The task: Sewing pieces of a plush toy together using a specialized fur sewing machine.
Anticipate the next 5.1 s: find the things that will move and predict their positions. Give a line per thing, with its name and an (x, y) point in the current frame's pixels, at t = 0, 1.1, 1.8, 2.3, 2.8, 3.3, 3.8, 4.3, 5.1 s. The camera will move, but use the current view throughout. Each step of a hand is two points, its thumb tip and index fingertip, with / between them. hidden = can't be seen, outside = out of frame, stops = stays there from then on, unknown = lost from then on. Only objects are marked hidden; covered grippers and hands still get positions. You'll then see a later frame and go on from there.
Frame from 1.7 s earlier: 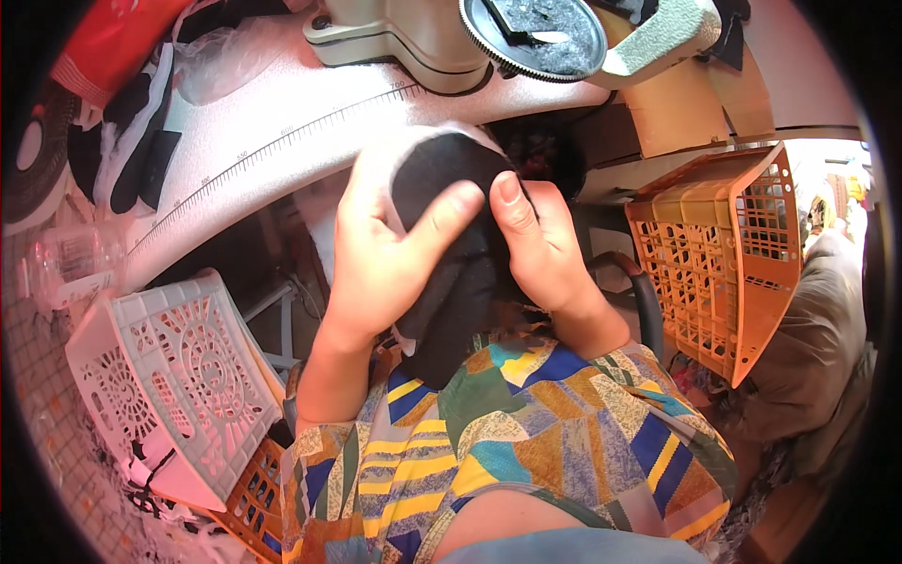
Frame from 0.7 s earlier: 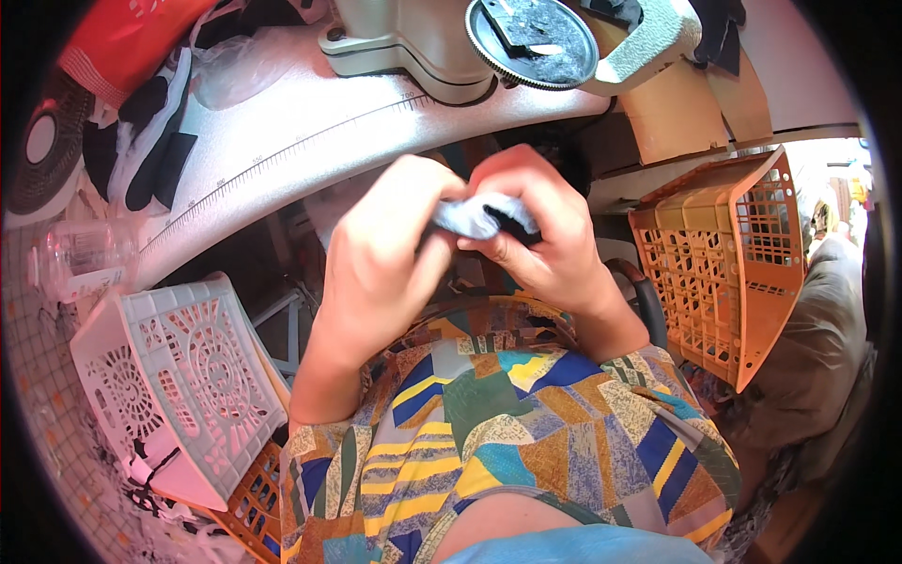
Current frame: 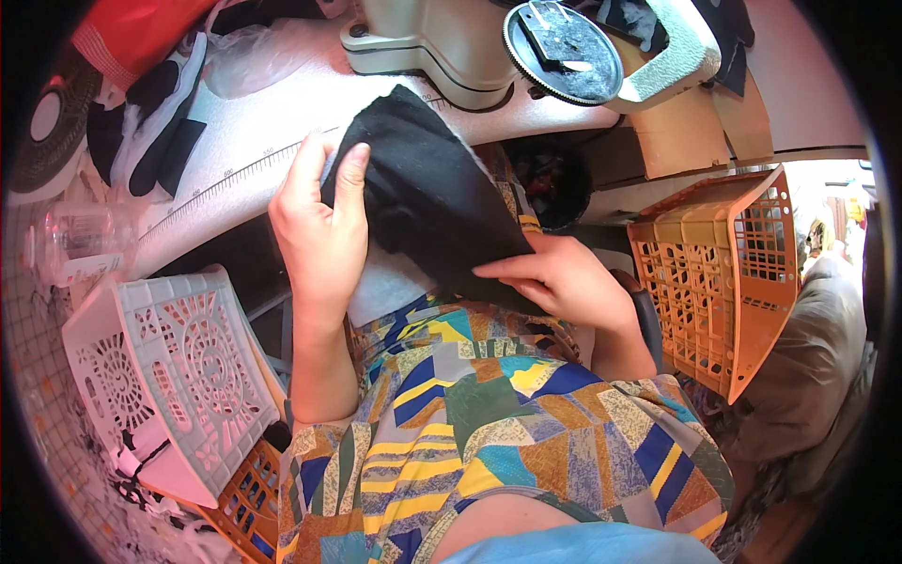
black fabric piece with white fleece lining: (430, 204) (470, 218) (512, 221) (512, 238) (508, 238) (502, 234) (494, 225) (490, 222) (433, 128)
left hand: (364, 151)/(342, 153) (432, 186)/(412, 188) (497, 232)/(467, 215) (498, 237)/(470, 224) (486, 235)/(458, 233) (479, 230)/(442, 231) (463, 219)/(429, 219) (490, 184)/(472, 155) (419, 48)/(412, 18)
right hand: (512, 286)/(479, 261) (535, 254)/(545, 212) (515, 257)/(528, 190) (528, 201)/(513, 200) (528, 203)/(517, 193) (529, 197)/(521, 185) (520, 190)/(536, 189) (507, 168)/(526, 144) (463, 57)/(470, 34)

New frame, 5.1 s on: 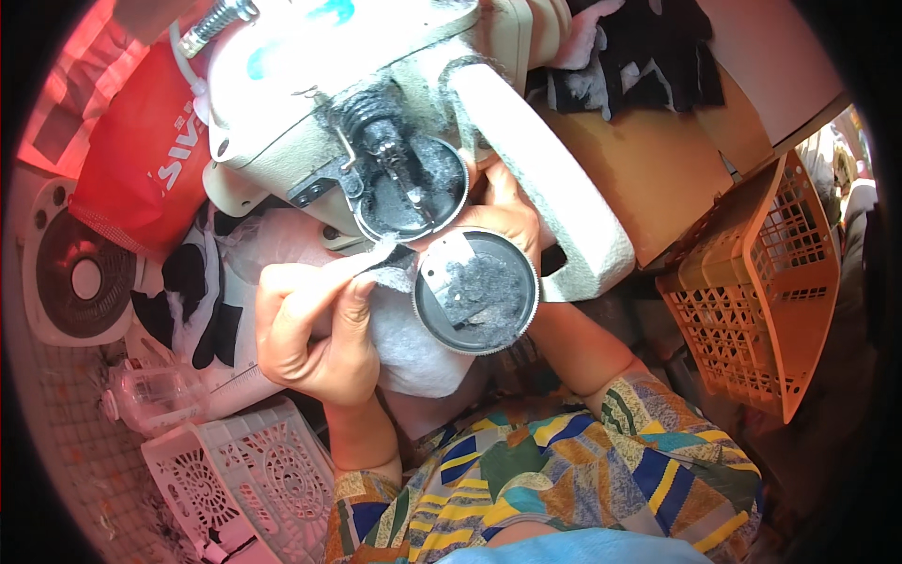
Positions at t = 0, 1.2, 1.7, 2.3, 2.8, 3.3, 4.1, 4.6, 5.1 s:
black fabric piece with white fleece lining: (406, 331) (421, 346) (427, 348) (431, 339) (433, 339) (393, 318) (420, 354) (374, 376) (377, 360)
left hand: (372, 270)/(351, 257) (376, 320)/(346, 316) (359, 373)/(354, 365) (358, 366)/(364, 361) (395, 387)/(372, 384) (308, 349)/(286, 357) (368, 401)/(364, 376) (348, 342)/(360, 330) (341, 322)/(349, 310)
right hand: (420, 238)/(419, 211) (474, 242)/(459, 225) (482, 224)/(486, 207) (482, 223)/(499, 198) (484, 217)/(498, 188) (504, 181)/(504, 160) (703, 152)/(707, 75) (399, 388)/(369, 363) (383, 340)/(370, 323)

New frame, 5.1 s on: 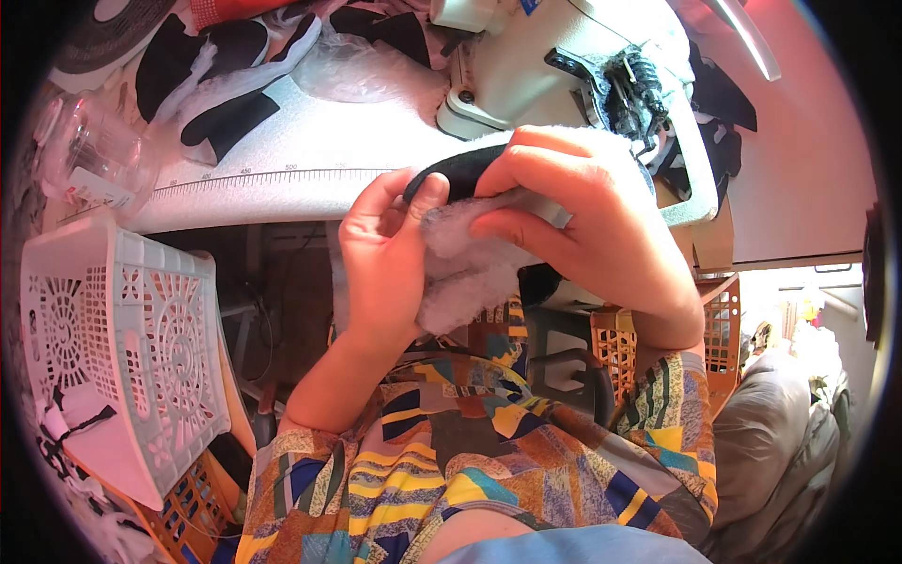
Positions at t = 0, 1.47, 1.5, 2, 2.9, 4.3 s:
black fabric piece with white fleece lining: (458, 240) (464, 221) (473, 220) (522, 191) (628, 179) (559, 198)
left hand: (437, 182)/(443, 178) (452, 187)/(405, 69) (469, 183)/(426, 59) (456, 154)/(452, 128) (555, 153)/(568, 136) (529, 162)/(537, 150)
right hand: (495, 219)/(507, 194) (521, 171)/(535, 168) (521, 169)/(533, 168) (715, 203)/(715, 186) (690, 178)/(681, 164) (577, 175)/(586, 135)

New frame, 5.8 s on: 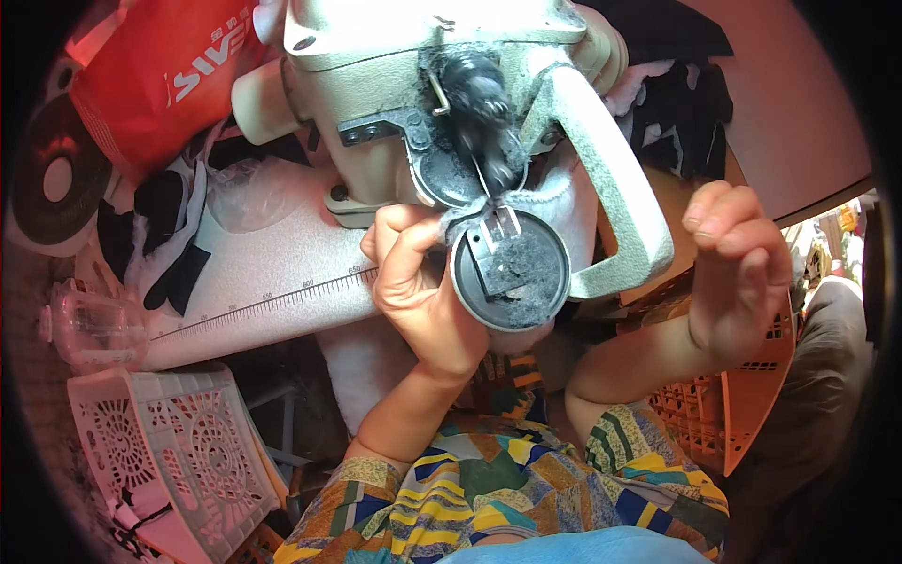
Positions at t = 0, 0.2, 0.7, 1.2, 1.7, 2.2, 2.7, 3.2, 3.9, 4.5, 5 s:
black fabric piece with white fleece lining: (552, 204) (555, 212) (479, 348) (458, 333) (444, 283) (447, 260) (428, 252) (409, 280) (378, 209) (379, 218) (365, 199)
left hand: (454, 235)/(461, 226) (442, 235)/(459, 224) (461, 245)/(450, 232) (434, 239)/(437, 223) (428, 242)/(420, 234) (441, 272)/(436, 253) (447, 282)/(447, 260) (451, 239)/(446, 238) (444, 252)/(445, 240) (429, 256)/(420, 252) (421, 246)/(431, 243)
right hand: (764, 264)/(713, 247) (689, 233)/(659, 219) (496, 271)/(499, 234) (446, 299)/(472, 238) (447, 308)/(454, 259) (436, 319)/(432, 284) (442, 323)/(436, 281) (441, 317)/(436, 273) (418, 315)/(412, 272) (409, 319)/(409, 292) (400, 317)/(396, 282)

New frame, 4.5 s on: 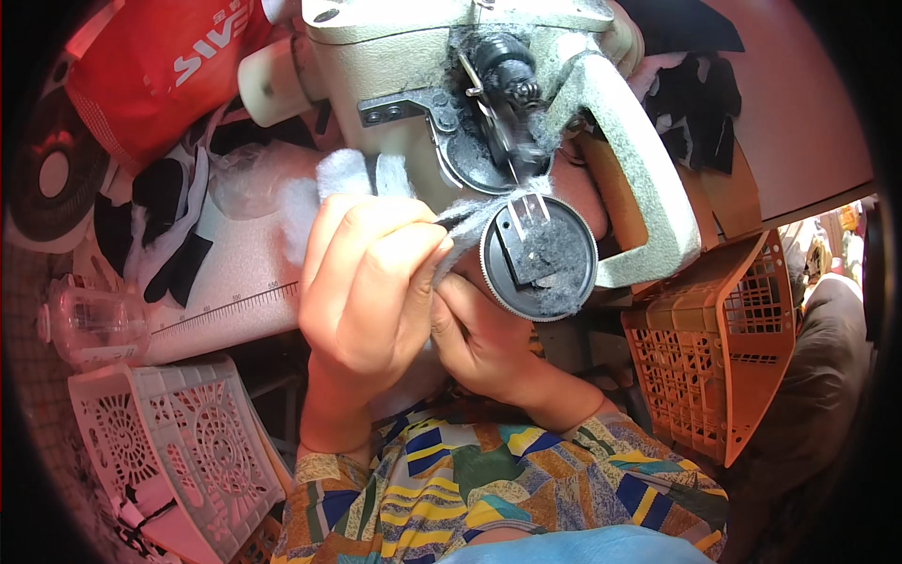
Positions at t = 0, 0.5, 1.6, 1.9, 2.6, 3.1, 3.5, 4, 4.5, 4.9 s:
black fabric piece with white fleece lining: (388, 197) (374, 178) (407, 256) (422, 285) (392, 320) (391, 325) (380, 303) (378, 299) (410, 295) (422, 304)
left hand: (439, 234)/(431, 229) (432, 223)/(445, 218) (348, 173)/(330, 151) (383, 203)/(419, 198) (328, 281)/(353, 263) (320, 296)/(363, 289) (335, 274)/(339, 281) (324, 283)/(313, 289) (406, 291)/(359, 151) (389, 239)/(388, 218)
right hand: (416, 300)/(416, 272) (407, 298)/(403, 263) (505, 306)/(438, 280) (489, 293)/(449, 276) (380, 293)/(411, 279) (371, 288)/(397, 281) (427, 291)/(432, 269) (414, 242)/(401, 227) (413, 244)/(401, 224) (452, 230)/(434, 207)

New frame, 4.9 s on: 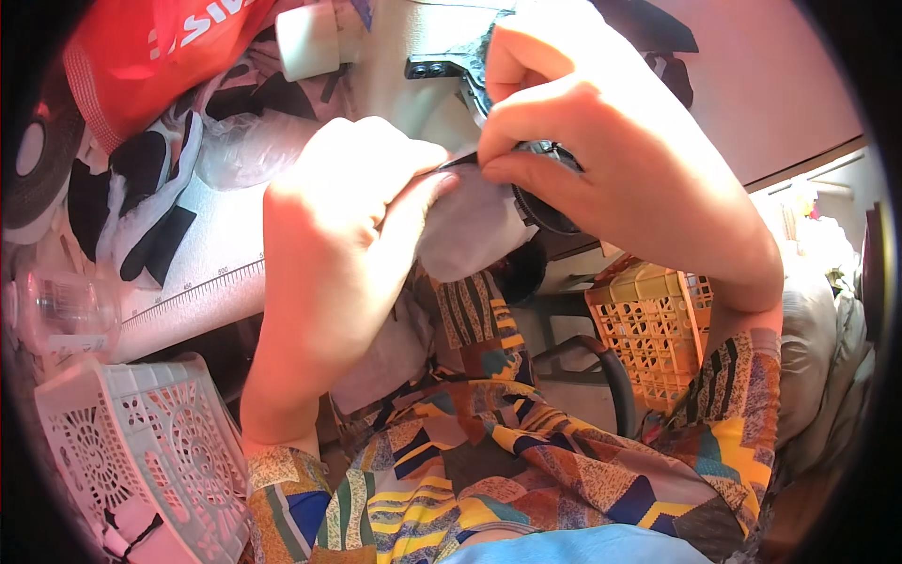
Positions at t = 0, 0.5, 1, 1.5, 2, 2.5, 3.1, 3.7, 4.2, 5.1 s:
black fabric piece with white fleece lining: (465, 226) (469, 225) (487, 229) (495, 239) (475, 218) (484, 225) (503, 236) (527, 259) (492, 264) (442, 200)
left hand: (420, 177)/(425, 153) (422, 165)/(425, 149) (459, 164)/(455, 142) (476, 164)/(488, 140) (447, 163)/(455, 142) (466, 181)/(432, 147) (468, 175)/(469, 165) (490, 191)/(485, 177) (457, 180)/(473, 157) (481, 174)/(485, 157)
right hand: (508, 147)/(499, 123) (510, 155)/(510, 141) (565, 112)/(544, 85) (608, 275)/(606, 244) (507, 236)/(511, 211) (549, 226)/(555, 199) (566, 236)/(574, 222) (544, 191)/(541, 163) (490, 222)/(500, 182) (487, 213)/(501, 182)

